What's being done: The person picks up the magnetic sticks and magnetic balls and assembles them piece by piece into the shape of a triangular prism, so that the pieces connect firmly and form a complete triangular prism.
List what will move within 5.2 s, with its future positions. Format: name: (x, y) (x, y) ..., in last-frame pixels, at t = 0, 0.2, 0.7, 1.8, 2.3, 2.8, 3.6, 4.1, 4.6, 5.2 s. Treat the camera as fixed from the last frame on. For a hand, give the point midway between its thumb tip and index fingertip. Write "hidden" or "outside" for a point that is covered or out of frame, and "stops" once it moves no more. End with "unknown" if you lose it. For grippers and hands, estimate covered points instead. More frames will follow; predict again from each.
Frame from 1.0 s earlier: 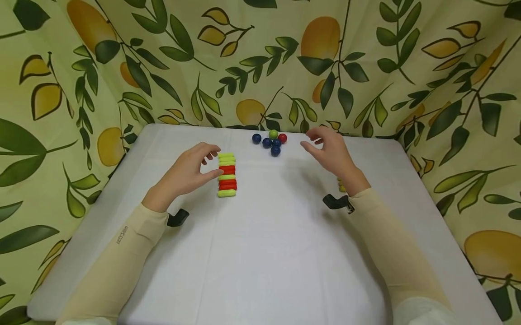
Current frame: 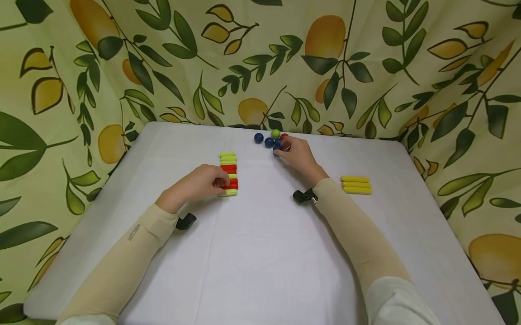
blue magnetic ball: (278, 151) (278, 150) (289, 155) (297, 193) (295, 193) (294, 192) (284, 189) stops
lime green magnetic stick: (230, 192) (230, 192) (229, 192) (231, 194) (233, 197) (237, 191) (265, 185) (272, 186) stops
left hand: (227, 192) (227, 193) (227, 194) (232, 196) (233, 199) (238, 194) (268, 186) (273, 186) (273, 186) (268, 136)
right hand: (280, 149) (281, 149) (291, 156) (300, 196) (298, 196) (297, 196) (287, 192) (285, 189) stops

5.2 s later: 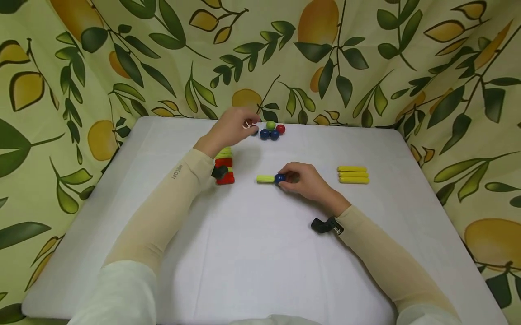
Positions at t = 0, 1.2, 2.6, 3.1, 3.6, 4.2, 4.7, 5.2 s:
blue magnetic ball: (254, 130) (254, 129) (254, 167) (258, 171) (257, 168) (261, 160) stops
lime green magnetic stick: (265, 180) (266, 179) (271, 172) (270, 171) (271, 171) (272, 167) stops
left hand: (262, 128) (255, 126) (256, 168) (259, 172) (255, 162) (225, 165) (226, 171) (231, 169)

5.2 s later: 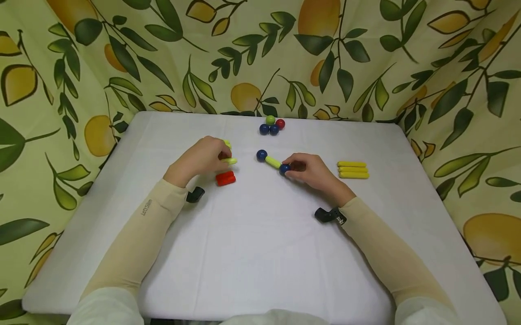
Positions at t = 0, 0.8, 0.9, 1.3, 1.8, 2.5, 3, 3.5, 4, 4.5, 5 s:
blue magnetic ball: (265, 129) (265, 129) (265, 129) (265, 129) (265, 129) (265, 129) (264, 130) (261, 130) (258, 131) (255, 158) (256, 167)
lime green magnetic stick: (230, 162) (272, 171) stops
left hand: (231, 165) (275, 173) (274, 174) (275, 174) (275, 172) (268, 119) (267, 128) (265, 130) (263, 133) (259, 161) (260, 169)

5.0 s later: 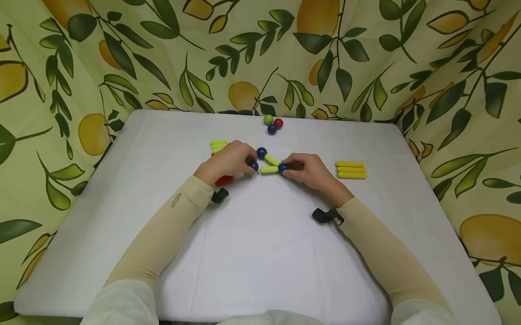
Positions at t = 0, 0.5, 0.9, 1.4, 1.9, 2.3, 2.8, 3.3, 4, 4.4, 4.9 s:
lime green magnetic stick: (218, 142) (218, 142) (218, 142) (218, 142) (220, 141) (220, 140) (226, 136) (252, 151) (257, 157) (258, 159) (259, 161)
left hand: (258, 169) (260, 172) (256, 165) (222, 135) (218, 137) (218, 137) (226, 135) (254, 151) (258, 158) (261, 160) (254, 148)

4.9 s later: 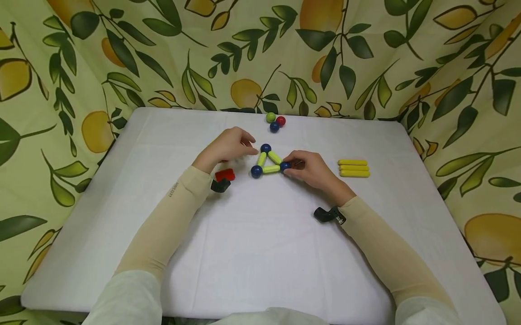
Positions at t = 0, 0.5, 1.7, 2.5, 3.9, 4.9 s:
lime green magnetic stick: (222, 144) (222, 144) (222, 144) (223, 143) (267, 131) (266, 139)
left hand: (256, 146) (229, 135) (226, 155) (221, 140) (269, 132) (268, 140)

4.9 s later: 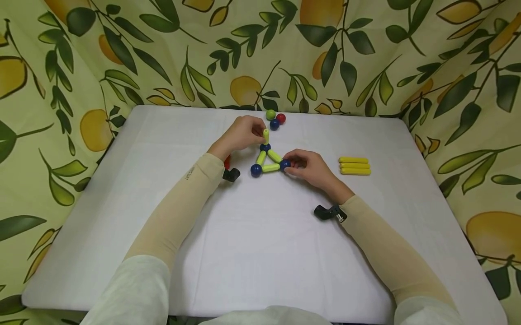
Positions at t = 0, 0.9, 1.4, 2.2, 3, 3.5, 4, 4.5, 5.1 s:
blue magnetic ball: (285, 165) (285, 166) (285, 165) (285, 165) (285, 165) (285, 166) (284, 165) (282, 167) (276, 172)
blue magnetic ball: (265, 148) (265, 148) (265, 148) (265, 148) (269, 145) (269, 146) (271, 145) (275, 143) (282, 148)
blue magnetic ball: (256, 171) (256, 171) (256, 171) (256, 171) (255, 166) (255, 167) (255, 164) (255, 159) (255, 155)
lime green magnetic stick: (260, 158) (260, 158) (260, 158) (260, 158) (263, 155) (263, 155) (264, 154) (266, 151) (270, 151)
lime green magnetic stick: (266, 137) (266, 138) (266, 138) (266, 138) (269, 135) (270, 135) (272, 134) (277, 134) (285, 138)
lime green magnetic stick: (223, 146) (223, 146) (222, 143) (245, 139) (255, 154) (255, 155) (255, 153) (255, 148) (256, 144)
left hand: (268, 138) (222, 140) (221, 142) (248, 138) (258, 154) (259, 156) (250, 147) (221, 144) (221, 148)

